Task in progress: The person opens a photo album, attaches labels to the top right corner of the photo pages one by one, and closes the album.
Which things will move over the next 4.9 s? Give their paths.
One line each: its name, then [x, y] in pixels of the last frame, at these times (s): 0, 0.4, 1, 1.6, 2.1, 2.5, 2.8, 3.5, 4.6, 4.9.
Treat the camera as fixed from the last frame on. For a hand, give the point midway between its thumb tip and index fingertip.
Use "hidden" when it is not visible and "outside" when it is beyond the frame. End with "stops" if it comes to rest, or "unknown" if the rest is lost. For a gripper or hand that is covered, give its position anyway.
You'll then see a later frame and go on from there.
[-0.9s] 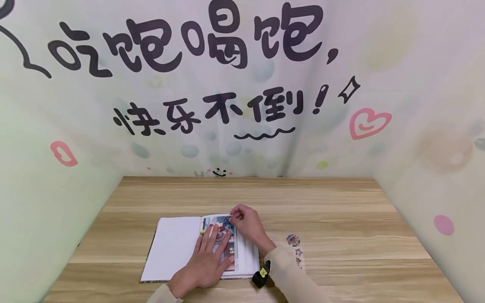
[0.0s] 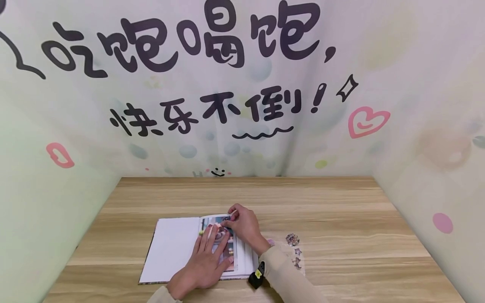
right hand: [225, 219] [225, 217] [227, 217] [229, 216] [232, 216] [234, 215] [236, 215] [238, 228] stops

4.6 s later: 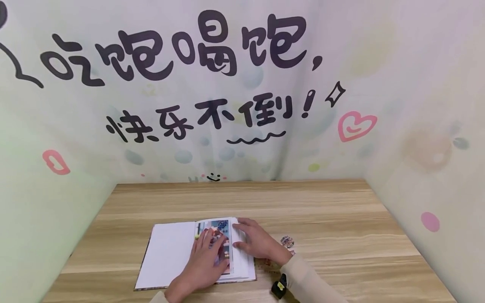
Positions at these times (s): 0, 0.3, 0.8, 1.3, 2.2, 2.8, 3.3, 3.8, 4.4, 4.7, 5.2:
left hand: [227, 248] [227, 240] [229, 235] [221, 231] [196, 221] [176, 218] [165, 220] [159, 223] [156, 230] stops

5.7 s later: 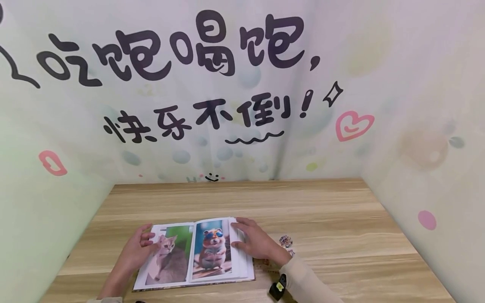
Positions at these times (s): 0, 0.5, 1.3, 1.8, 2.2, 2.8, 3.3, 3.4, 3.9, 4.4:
small pink-purple sticker: hidden hidden [265, 245] [265, 245] [265, 245] [265, 245] [266, 244] [265, 242] [265, 234] [261, 232]
left hand: [155, 233] [157, 232] [157, 228] [166, 227] [178, 227] [191, 225] [200, 224] [201, 225] [209, 226] [214, 227]

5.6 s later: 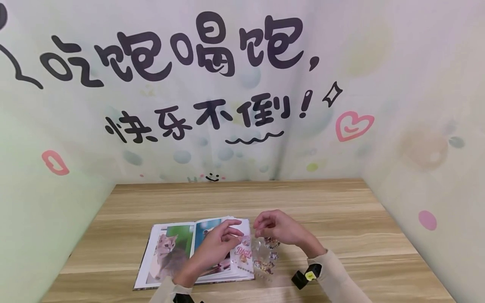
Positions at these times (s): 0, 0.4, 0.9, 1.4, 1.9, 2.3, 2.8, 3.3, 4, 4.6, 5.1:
right hand: [256, 232] [255, 234] [254, 226] [246, 240] [246, 241] [245, 242] [246, 244] [246, 245] [249, 242] [252, 235] [254, 232]

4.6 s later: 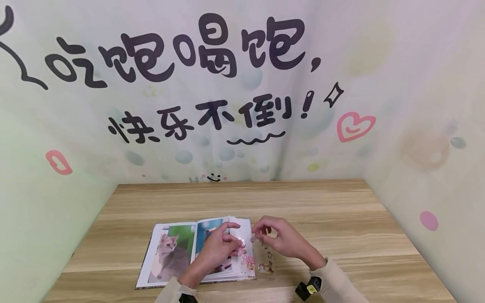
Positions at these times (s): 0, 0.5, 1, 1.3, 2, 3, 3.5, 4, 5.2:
clear sticker sheet: [258, 256] [260, 254] [266, 252] [268, 250] [271, 249] [274, 251] stops
small pink-purple sticker: [253, 238] [255, 234] [258, 232] [260, 230] stops
left hand: [240, 233] [242, 232] [244, 232] [247, 233] [250, 231] [253, 232] [253, 231] [253, 229] [233, 227]
right hand: [254, 235] [255, 232] [259, 228] [261, 225] stops

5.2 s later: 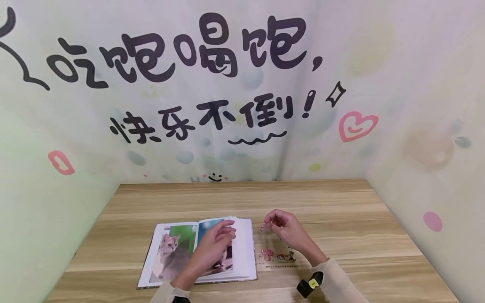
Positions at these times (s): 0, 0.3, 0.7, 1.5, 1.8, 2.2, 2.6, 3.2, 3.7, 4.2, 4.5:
small pink-purple sticker: [263, 228] [263, 228] [262, 228] [261, 229] [259, 228] [256, 229] [251, 227] [234, 222] [209, 224] [197, 225] [193, 226]
left hand: [234, 227] [225, 226] [210, 225] [191, 232] [188, 237] [188, 246] stops
right hand: [265, 224] [264, 224] [264, 224] [264, 224] [263, 224] [259, 224] [253, 224] [235, 218] [211, 220] [198, 220] [194, 220]

